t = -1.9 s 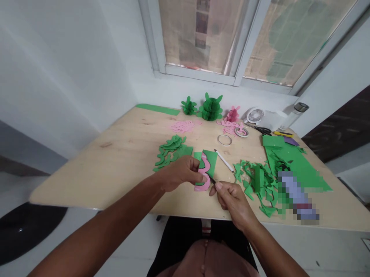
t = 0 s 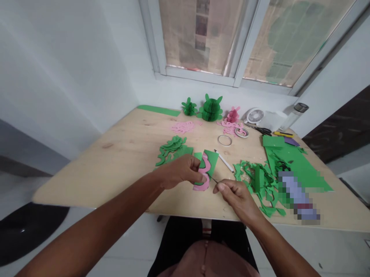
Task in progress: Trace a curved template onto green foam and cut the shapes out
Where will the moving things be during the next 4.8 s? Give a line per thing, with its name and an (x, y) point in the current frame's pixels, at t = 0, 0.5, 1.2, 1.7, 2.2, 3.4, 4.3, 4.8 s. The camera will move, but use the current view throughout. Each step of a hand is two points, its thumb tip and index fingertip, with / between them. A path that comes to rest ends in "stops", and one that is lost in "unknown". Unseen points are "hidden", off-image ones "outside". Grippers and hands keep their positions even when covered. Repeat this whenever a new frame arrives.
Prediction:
pink curved template with green foam piece: (206, 169) (208, 176) (208, 181) (204, 185) (204, 189) (203, 189) (201, 188) (198, 183)
small black snips with blue handles: (216, 182) (227, 170) (224, 171) (219, 175) (219, 177) (217, 179) (219, 174) (210, 196)
left hand: (208, 182)/(200, 182) (211, 189)/(203, 188) (208, 198)/(213, 190) (205, 174)/(202, 175) (204, 175)/(201, 179) (208, 187)/(206, 188) (204, 183)/(203, 186) (201, 179)/(198, 181)
right hand: (218, 184)/(216, 199) (212, 177)/(217, 179) (209, 180)/(223, 187) (206, 182)/(220, 191) (206, 186)/(219, 193) (205, 186)/(219, 194) (217, 181)/(212, 186) (214, 198)/(208, 212)

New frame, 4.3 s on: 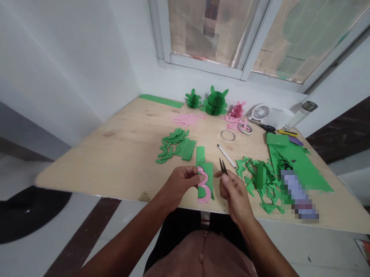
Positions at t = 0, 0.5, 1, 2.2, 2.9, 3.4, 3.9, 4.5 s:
pink curved template with green foam piece: (205, 182) (202, 177) (205, 177) (212, 180) (211, 179) (211, 177) (214, 181) (215, 184)
small black snips with blue handles: (224, 169) (213, 190) (215, 190) (220, 192) (223, 196) (221, 193) (223, 200) (223, 201)
left hand: (208, 177)/(206, 180) (206, 173)/(202, 175) (207, 173)/(202, 176) (214, 176)/(209, 176) (215, 174)/(209, 173) (215, 174)/(208, 171) (215, 175)/(210, 175) (216, 178)/(211, 178)
right hand: (221, 176)/(216, 181) (217, 193)/(210, 206) (218, 192)/(216, 209) (220, 194)/(220, 203) (222, 191)/(223, 202) (220, 189)/(220, 199) (222, 189)/(218, 200) (221, 190)/(216, 202)

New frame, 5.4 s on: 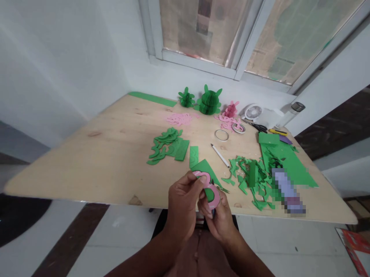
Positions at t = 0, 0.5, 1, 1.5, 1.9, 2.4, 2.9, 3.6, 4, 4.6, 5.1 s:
pink curved template with green foam piece: (207, 184) (207, 182) (206, 180) (206, 178) (207, 176) (208, 175) (208, 175) stops
small black snips with blue handles: (212, 209) (210, 206) (208, 199) (208, 196) (207, 194) (208, 193) stops
left hand: (209, 178)/(207, 182) (206, 176)/(205, 181) (207, 174)/(205, 179) (207, 173)/(205, 179) (208, 171)/(206, 177) (208, 170)/(207, 177) (209, 170)/(208, 177) (209, 170)/(208, 179) (209, 170)/(207, 177) stops
right hand: (213, 192)/(203, 202) (212, 190)/(207, 206) (211, 188)/(204, 202) (212, 186)/(204, 199) stops

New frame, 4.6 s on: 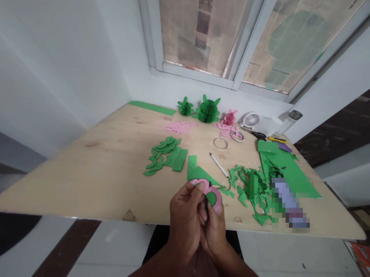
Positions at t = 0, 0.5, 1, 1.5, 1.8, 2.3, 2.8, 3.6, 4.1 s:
pink curved template with green foam piece: (208, 189) (208, 189) (205, 189) (212, 198) (213, 206) (211, 205) (212, 196) (207, 186) (205, 185)
small black snips with blue handles: (206, 205) (207, 206) (209, 214) (216, 224) (218, 233) (218, 225) (218, 205) (213, 189) (211, 188)
left hand: (208, 184)/(205, 191) (207, 184)/(205, 189) (206, 183)/(202, 187) (213, 192)/(209, 195) (215, 201)/(210, 205) (215, 199)/(210, 203) (215, 189)/(211, 192) (211, 179)/(206, 186) (209, 178)/(204, 184)
right hand: (208, 199)/(205, 217) (209, 199)/(205, 217) (211, 198)/(200, 208) (214, 204)/(205, 215) (217, 213)/(207, 224) (219, 209)/(212, 225) (219, 200)/(213, 215) (212, 191)/(212, 206) (214, 191)/(213, 208)

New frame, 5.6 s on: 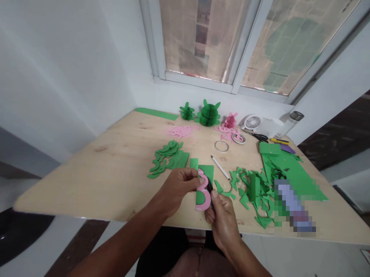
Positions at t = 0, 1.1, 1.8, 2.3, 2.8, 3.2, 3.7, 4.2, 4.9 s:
pink curved template with green foam piece: (204, 186) (201, 187) (201, 187) (201, 187) (201, 187) (199, 187) (197, 189) (197, 190) (199, 193)
left hand: (209, 181)/(205, 184) (206, 181)/(201, 186) (206, 182)/(201, 186) (206, 182)/(200, 186) (206, 182)/(201, 186) (204, 182)/(199, 187) (202, 185)/(196, 189) (203, 186)/(197, 189) (205, 190)/(200, 193)
right hand: (213, 192)/(214, 212) (211, 190)/(213, 212) (211, 190)/(212, 216) (211, 192)/(211, 215) (210, 191)/(212, 215) (208, 191)/(208, 206) (208, 192)/(210, 209) (207, 192)/(213, 217) (210, 195)/(213, 210)

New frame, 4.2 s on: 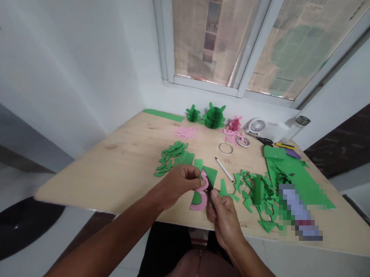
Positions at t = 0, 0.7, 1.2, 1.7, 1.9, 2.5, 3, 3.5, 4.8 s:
pink curved template with green foam piece: (203, 188) (205, 191) (204, 190) (199, 185) (201, 189) (207, 198) (206, 201) (206, 211) (210, 204)
small black snips with blue handles: (210, 191) (213, 193) (212, 192) (217, 210) (247, 202) (225, 186) (224, 189) (225, 194) (218, 212)
left hand: (209, 184)/(203, 187) (211, 188)/(206, 190) (210, 188)/(205, 191) (205, 180)/(199, 181) (206, 185)/(202, 187) (213, 195)/(209, 197) (212, 198)/(210, 193) (211, 196)/(209, 201) (209, 190)/(207, 192)
right hand: (212, 190)/(217, 216) (216, 194)/(217, 209) (215, 193)/(215, 208) (216, 220)/(212, 221) (234, 207)/(230, 209) (211, 191)/(221, 201) (211, 195)/(222, 205) (211, 201)/(223, 213) (226, 217)/(214, 227)

